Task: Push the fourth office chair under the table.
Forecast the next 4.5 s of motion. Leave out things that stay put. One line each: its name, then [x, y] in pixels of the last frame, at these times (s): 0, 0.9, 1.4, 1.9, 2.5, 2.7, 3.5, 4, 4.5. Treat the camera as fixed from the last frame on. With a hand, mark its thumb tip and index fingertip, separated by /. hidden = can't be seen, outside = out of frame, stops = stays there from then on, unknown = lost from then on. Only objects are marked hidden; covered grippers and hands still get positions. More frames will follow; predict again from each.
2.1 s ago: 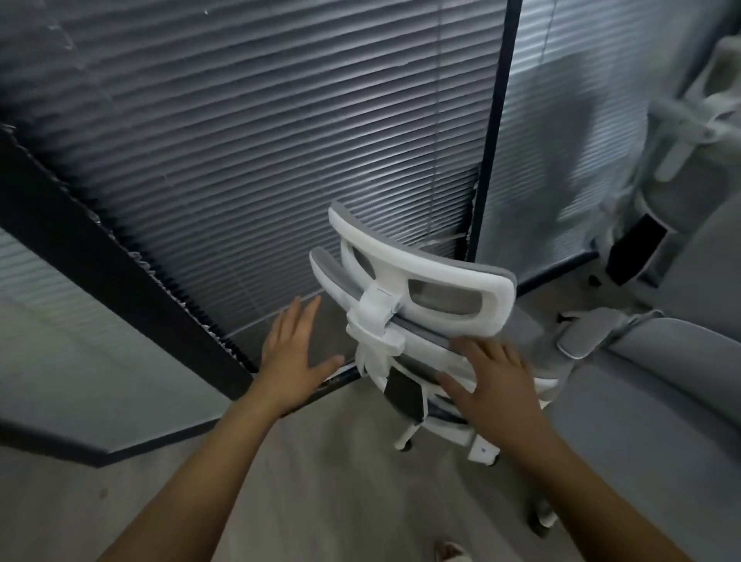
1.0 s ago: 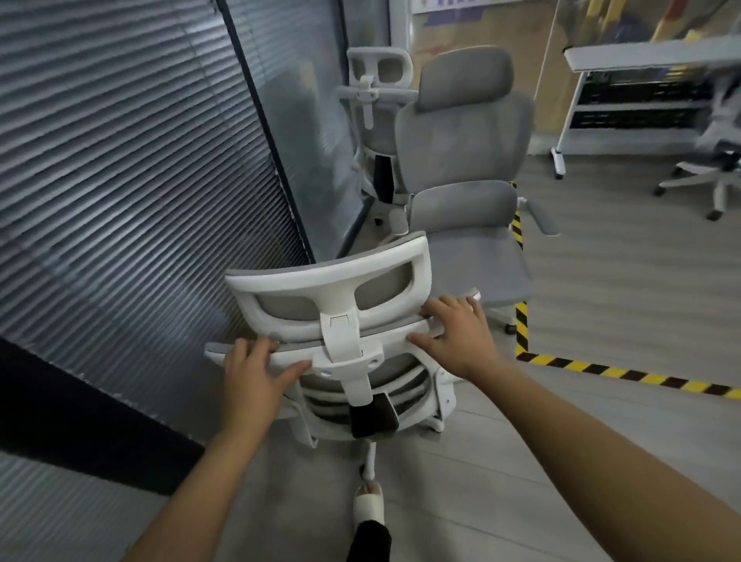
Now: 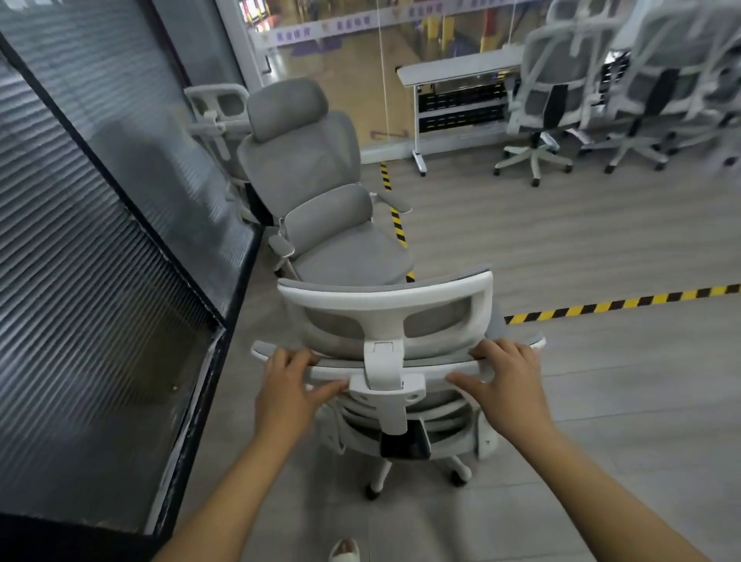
white and grey office chair: [394, 377] [523, 242] [581, 181] [644, 138] [733, 102] outside outside outside outside
left hand: [344, 383]/[320, 364] [512, 200]/[494, 192] [585, 130]/[569, 125] [648, 85]/[634, 82] outside/[729, 45] outside outside outside outside
right hand: [448, 374]/[469, 360] [588, 196]/[604, 191] [652, 126]/[664, 126] [711, 79]/[722, 80] outside outside outside outside outside

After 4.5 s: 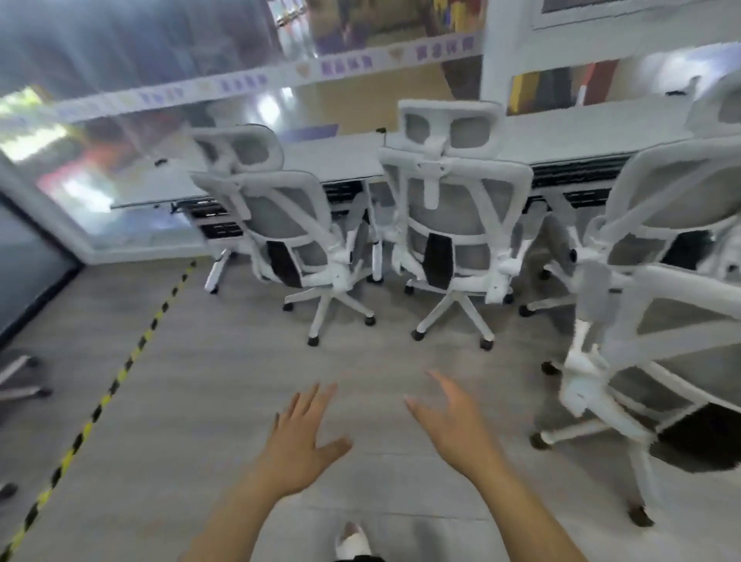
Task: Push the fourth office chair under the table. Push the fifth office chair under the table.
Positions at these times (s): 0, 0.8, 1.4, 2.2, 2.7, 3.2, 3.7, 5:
left hand: [356, 432]/[332, 378] outside outside outside outside outside outside outside
right hand: [406, 396]/[425, 366] outside outside outside outside outside outside outside

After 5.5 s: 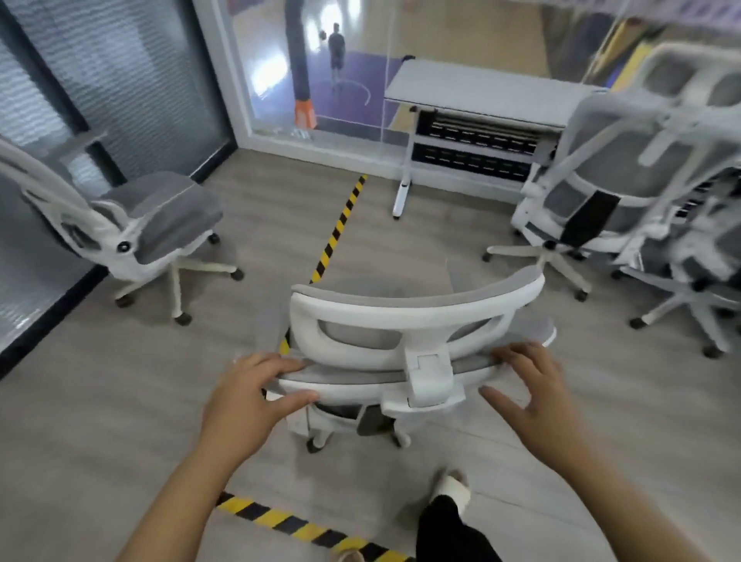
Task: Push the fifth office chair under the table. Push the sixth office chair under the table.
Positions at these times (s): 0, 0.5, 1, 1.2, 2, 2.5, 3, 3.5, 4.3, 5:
white and grey office chair: [411, 369] [521, 415] [614, 393] [647, 369] outside outside stops
white and grey office chair: [110, 214] [110, 214] [110, 214] [110, 214] [110, 214] [110, 214] [110, 214] [110, 214] [110, 214] outside
left hand: [314, 395]/[310, 369] [503, 428]/[494, 398] [737, 395]/[708, 367] outside outside outside [739, 317]/[677, 285] [516, 358]/[458, 346] [33, 320]/outside outside
right hand: [481, 389]/[493, 358] [693, 486]/[704, 461] outside outside outside outside outside/[712, 277] [522, 319]/[495, 286] [87, 231]/[84, 212] outside

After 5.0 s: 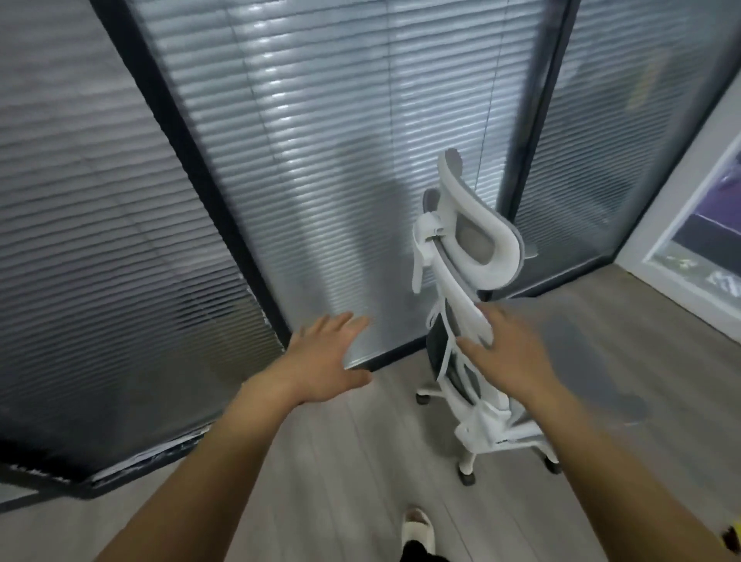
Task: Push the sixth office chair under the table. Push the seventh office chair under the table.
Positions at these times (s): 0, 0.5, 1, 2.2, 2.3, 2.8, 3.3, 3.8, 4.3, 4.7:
white and grey office chair: [475, 319] [479, 330] [528, 408] outside outside outside hidden hidden hidden hidden
left hand: [372, 371]/[370, 310] [392, 238]/[400, 218] [407, 291]/[419, 277] outside outside unknown
right hand: [459, 337]/[473, 304] [461, 305]/[465, 287] [481, 376]/[524, 387] unknown

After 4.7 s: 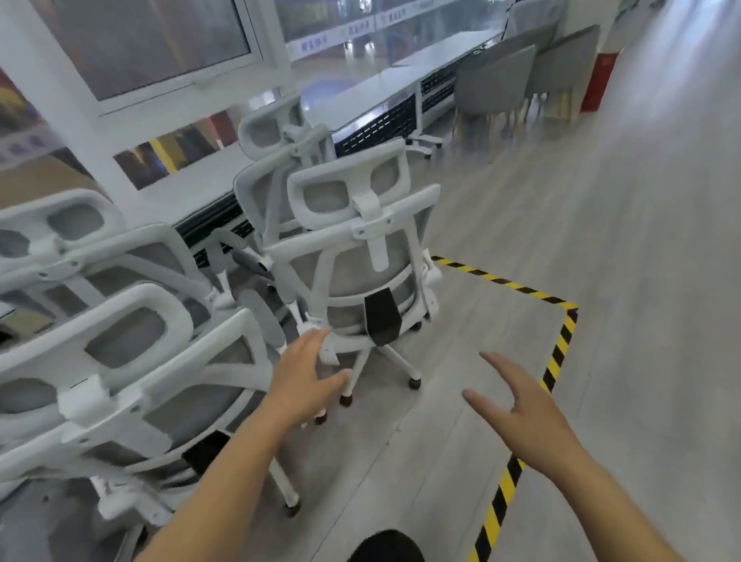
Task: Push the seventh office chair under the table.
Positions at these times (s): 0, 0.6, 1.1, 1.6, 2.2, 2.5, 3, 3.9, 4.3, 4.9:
white and grey office chair: [365, 272] [370, 253] [421, 226] [506, 210] [558, 194] [558, 194] [558, 194] hidden hidden hidden
white and grey office chair: [272, 191] [272, 191] [272, 191] [272, 191] [272, 191] [272, 191] [272, 191] [292, 205] [293, 211] [299, 220]
left hand: [349, 366]/[331, 323] [357, 235]/[337, 230] [436, 208]/[417, 208] [532, 191]/[507, 198] [600, 72]/[580, 61] [541, 96]/[519, 89] [439, 142]/[417, 144] [302, 142]/[276, 142] [276, 150]/[259, 162] [277, 154]/[262, 171]
right hand: [465, 388]/[479, 346] [482, 194]/[478, 178] [469, 170]/[463, 167] [547, 160]/[535, 162] [577, 119]/[556, 119] [552, 101]/[532, 98] [457, 98]/[441, 96] [327, 124]/[315, 124] [315, 132]/[311, 135] [317, 140]/[310, 140]

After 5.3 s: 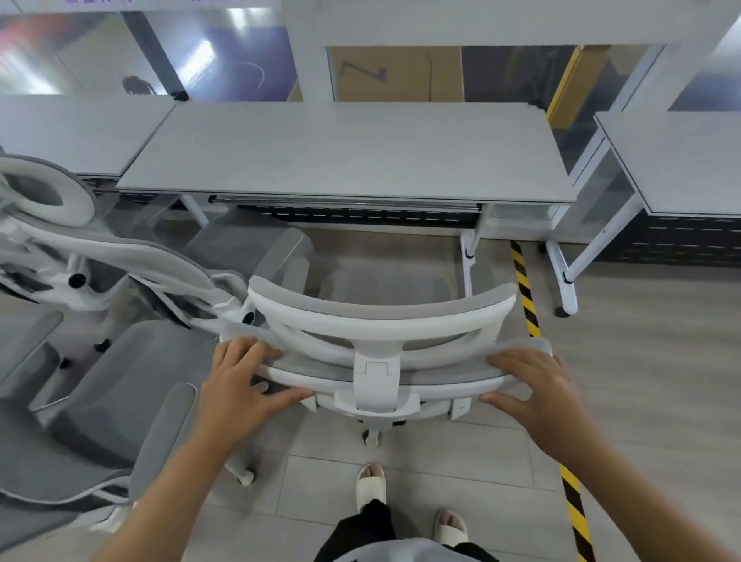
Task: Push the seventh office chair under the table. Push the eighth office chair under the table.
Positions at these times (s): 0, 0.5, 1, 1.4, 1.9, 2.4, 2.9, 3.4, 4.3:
white and grey office chair: [87, 431] [87, 431] [87, 431] [87, 431] [87, 431] [87, 431] [87, 431] [41, 476] outside
white and grey office chair: [380, 369] [424, 362] [414, 356] [416, 358] [424, 381] [448, 345] [448, 345] hidden hidden
left hand: [311, 389]/[285, 360] [382, 398]/[349, 362] [389, 411]/[354, 370] [388, 422]/[357, 383] [407, 449]/[367, 401] [203, 528]/[154, 485] outside outside outside
right hand: [481, 397]/[485, 360] [562, 404]/[558, 363] [558, 412]/[557, 368] [565, 420]/[566, 378] [601, 457]/[593, 409] outside/[410, 452] outside outside outside

